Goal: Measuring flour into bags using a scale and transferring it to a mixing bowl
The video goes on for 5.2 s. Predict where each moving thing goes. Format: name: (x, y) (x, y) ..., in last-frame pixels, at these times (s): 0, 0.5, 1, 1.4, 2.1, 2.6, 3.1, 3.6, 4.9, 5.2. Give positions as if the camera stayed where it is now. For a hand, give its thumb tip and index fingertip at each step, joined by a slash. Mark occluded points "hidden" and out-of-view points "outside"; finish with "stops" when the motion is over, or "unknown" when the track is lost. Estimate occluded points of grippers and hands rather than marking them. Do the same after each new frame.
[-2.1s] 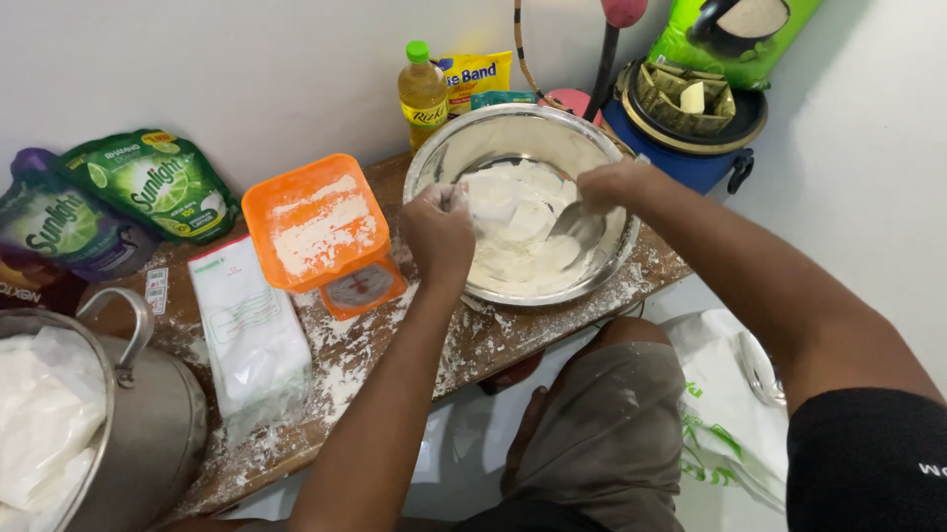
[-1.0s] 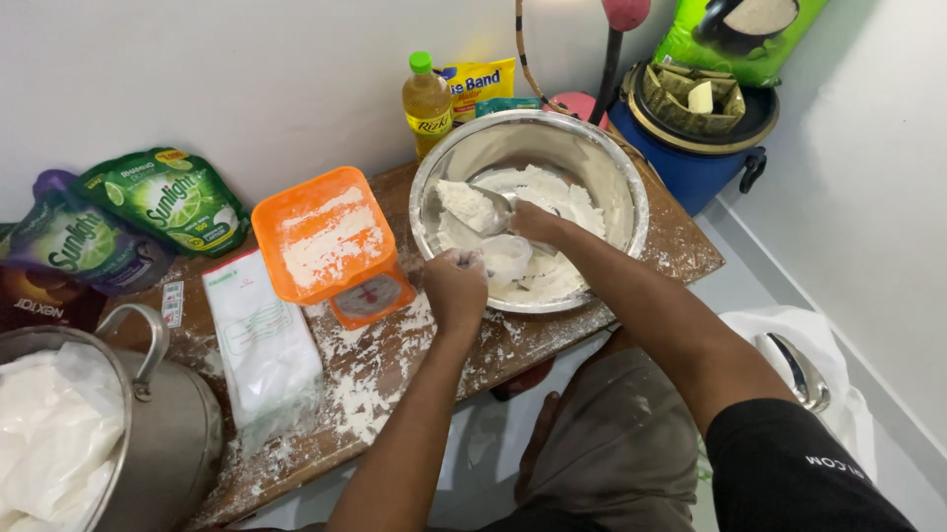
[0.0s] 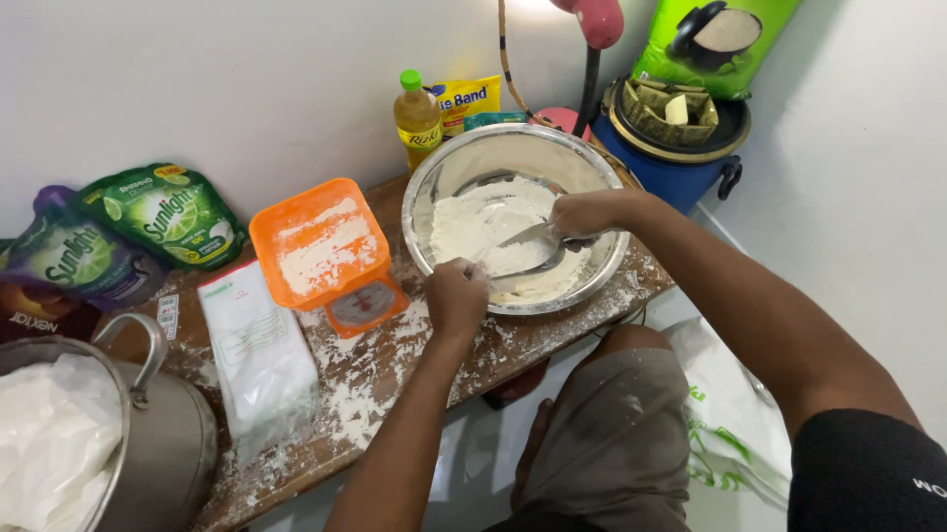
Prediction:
metal flour scoop: (530, 248) (507, 207) (481, 241) (495, 216) (502, 223) (577, 230) (538, 208) (487, 209) (487, 215) (540, 231)
small clear plastic bag of flour: (500, 263) (468, 279) (468, 267) (478, 268) (482, 271) (483, 273) (483, 274) (482, 274) (486, 272) (489, 270)
left hand: (479, 272)/(482, 280) (452, 273)/(455, 291) (451, 275)/(454, 285) (453, 273)/(456, 281) (455, 278)/(453, 285) (455, 280)/(458, 289) (456, 277)/(456, 285) (455, 277)/(457, 288) (459, 271)/(461, 278) (460, 263)/(460, 268)
right hand: (557, 231)/(569, 245) (473, 245)/(481, 250) (493, 253)/(507, 252) (510, 256)/(540, 241) (543, 247)/(551, 246) (588, 222)/(589, 215) (560, 212)/(565, 211) (496, 207)/(502, 202) (512, 205)/(515, 216) (562, 210)/(576, 227)

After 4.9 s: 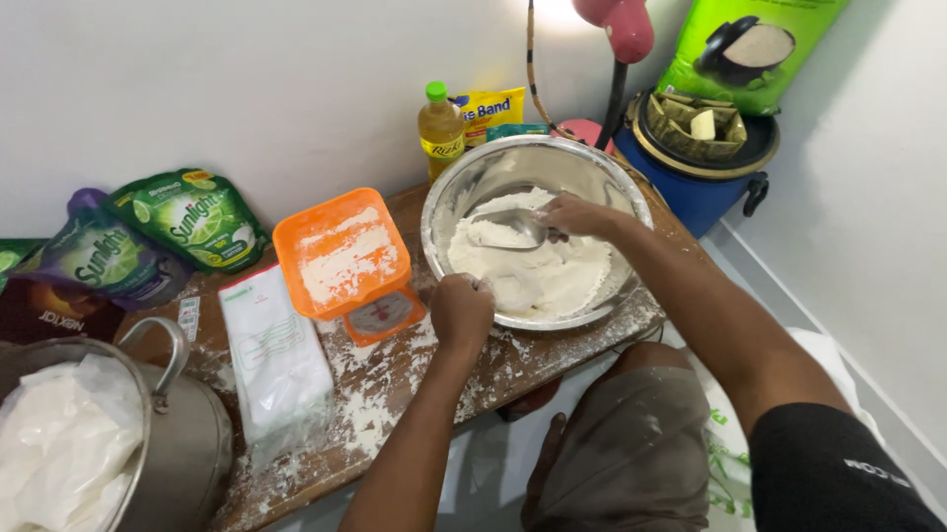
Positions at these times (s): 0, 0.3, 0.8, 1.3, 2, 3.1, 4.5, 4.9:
metal flour scoop: (511, 231) (566, 250) (548, 258) (530, 261) (519, 261) (552, 244) (546, 230) (545, 257)
small clear plastic bag of flour: (511, 290) (513, 287) (530, 281) (518, 289) stops
left hand: (483, 288)/(484, 294) (483, 279)/(483, 284) (505, 284)/(508, 290) (496, 287)/(498, 297) (492, 289)/(493, 298) (492, 293)/(492, 299) (490, 288)/(491, 294) (488, 285)/(489, 292)
right hand: (537, 221)/(540, 233) (589, 229)/(603, 246) (568, 246)/(580, 248) (520, 255)/(534, 255) (547, 256)/(552, 261) (571, 241)/(581, 241) (574, 218)/(576, 233) (568, 246)/(573, 245)

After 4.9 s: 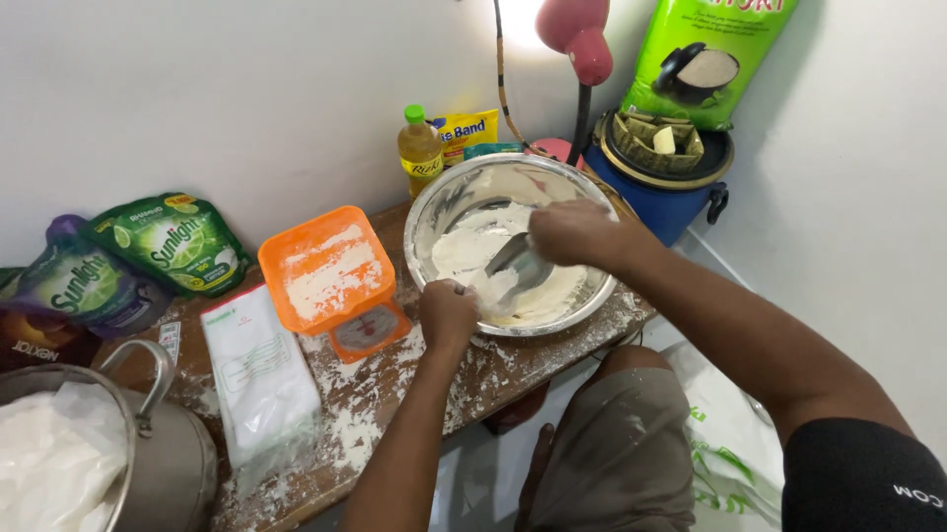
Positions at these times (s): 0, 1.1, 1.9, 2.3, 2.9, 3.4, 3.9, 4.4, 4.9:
metal flour scoop: (521, 263) (499, 250) stops
small clear plastic bag of flour: (493, 290) (490, 292) (489, 293) (493, 285) (497, 264) (400, 213) (289, 249) (305, 258) (298, 263)
left hand: (468, 292)/(469, 299) (465, 294)/(465, 299) (468, 291)/(468, 294) (472, 288)/(464, 286) (460, 259)/(466, 267) (343, 205)/(357, 205) (235, 251)/(217, 257) (253, 262)/(254, 264) (257, 266)/(264, 263)
right hand: (542, 251)/(547, 251) (518, 257)/(527, 253) (496, 270)/(510, 271) (513, 273)/(514, 278) (528, 251)/(524, 255) (432, 168)/(434, 173) (312, 200)/(328, 202) (323, 201)/(332, 211) (315, 221)/(318, 234)

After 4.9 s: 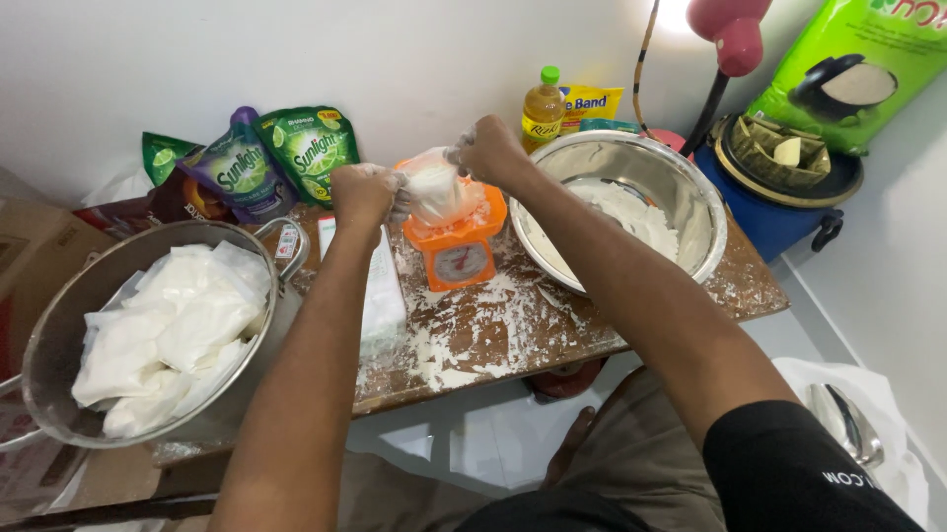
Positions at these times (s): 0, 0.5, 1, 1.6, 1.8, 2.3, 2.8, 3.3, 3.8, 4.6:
small clear plastic bag of flour: (434, 189) (434, 190) (434, 189) (435, 191) (436, 192) (436, 192) (433, 161) (463, 249) (481, 331) (480, 340)
left hand: (401, 183)/(406, 182) (402, 174)/(401, 180) (406, 177)/(402, 184) (408, 182)/(404, 186) (406, 179)/(402, 186) (407, 181)/(403, 189) (412, 150)/(413, 160) (422, 242)/(425, 246) (456, 332)/(455, 332) (461, 340)/(463, 339)
right hand: (456, 155)/(457, 167) (453, 159)/(456, 168) (452, 166)/(458, 175) (450, 170)/(461, 177) (449, 170)/(463, 177) (450, 165)/(464, 170) (465, 129)/(462, 145) (496, 214)/(497, 228) (503, 317)/(507, 325) (496, 318)/(487, 320)

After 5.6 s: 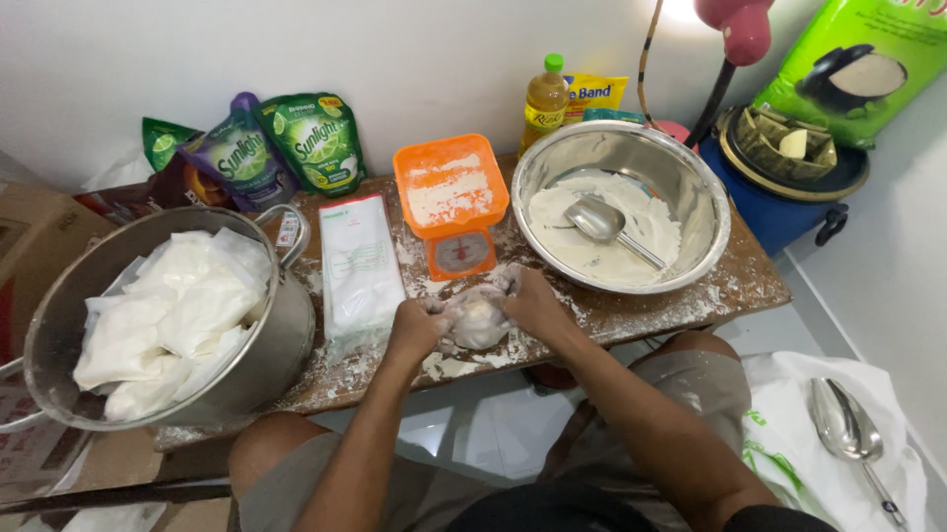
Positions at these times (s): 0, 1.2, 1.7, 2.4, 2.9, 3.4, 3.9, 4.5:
left hand: (457, 317)/(454, 315) (458, 309)/(451, 296) (446, 296)/(448, 277) (431, 291)/(436, 286) (433, 291)/(437, 286) (432, 290)/(433, 273) (464, 325)/(461, 296) (430, 287)/(439, 306)
right hand: (477, 301)/(495, 300) (488, 303)/(496, 292) (494, 287)/(495, 275) (491, 272)/(494, 261) (475, 286)/(486, 263) (491, 275)/(490, 279) (487, 329)/(484, 272) (464, 271)/(469, 293)

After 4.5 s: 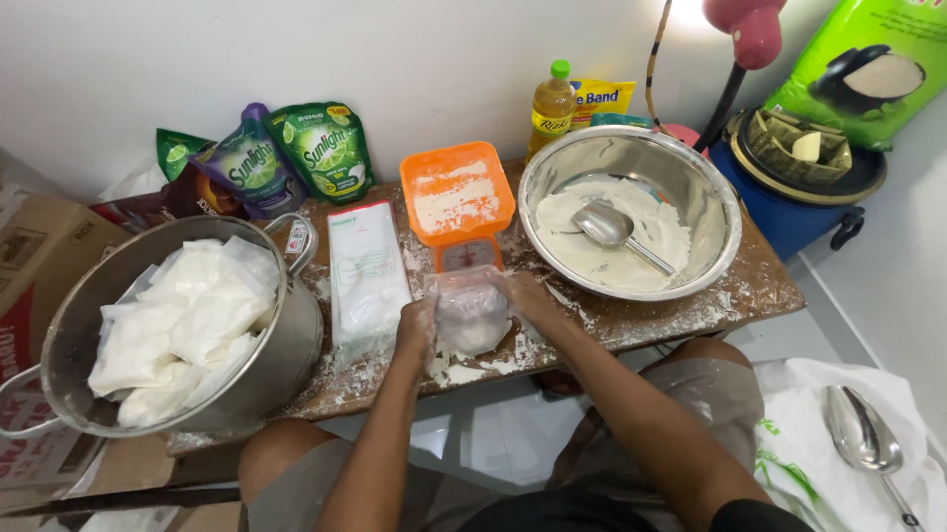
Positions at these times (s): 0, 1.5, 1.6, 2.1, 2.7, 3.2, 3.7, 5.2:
left hand: (438, 292)/(447, 311) (451, 315)/(441, 280) (449, 317)/(444, 300) (449, 311)/(444, 297) (449, 313)/(444, 299) (451, 292)/(449, 290) (499, 331)/(460, 305) (459, 301)/(450, 281)
right hand: (471, 277)/(477, 298) (484, 306)/(482, 287) (484, 307)/(483, 284) (496, 300)/(492, 289) (485, 303)/(484, 290) (480, 287)/(479, 282) (484, 286)/(481, 284) (488, 284)/(488, 278)

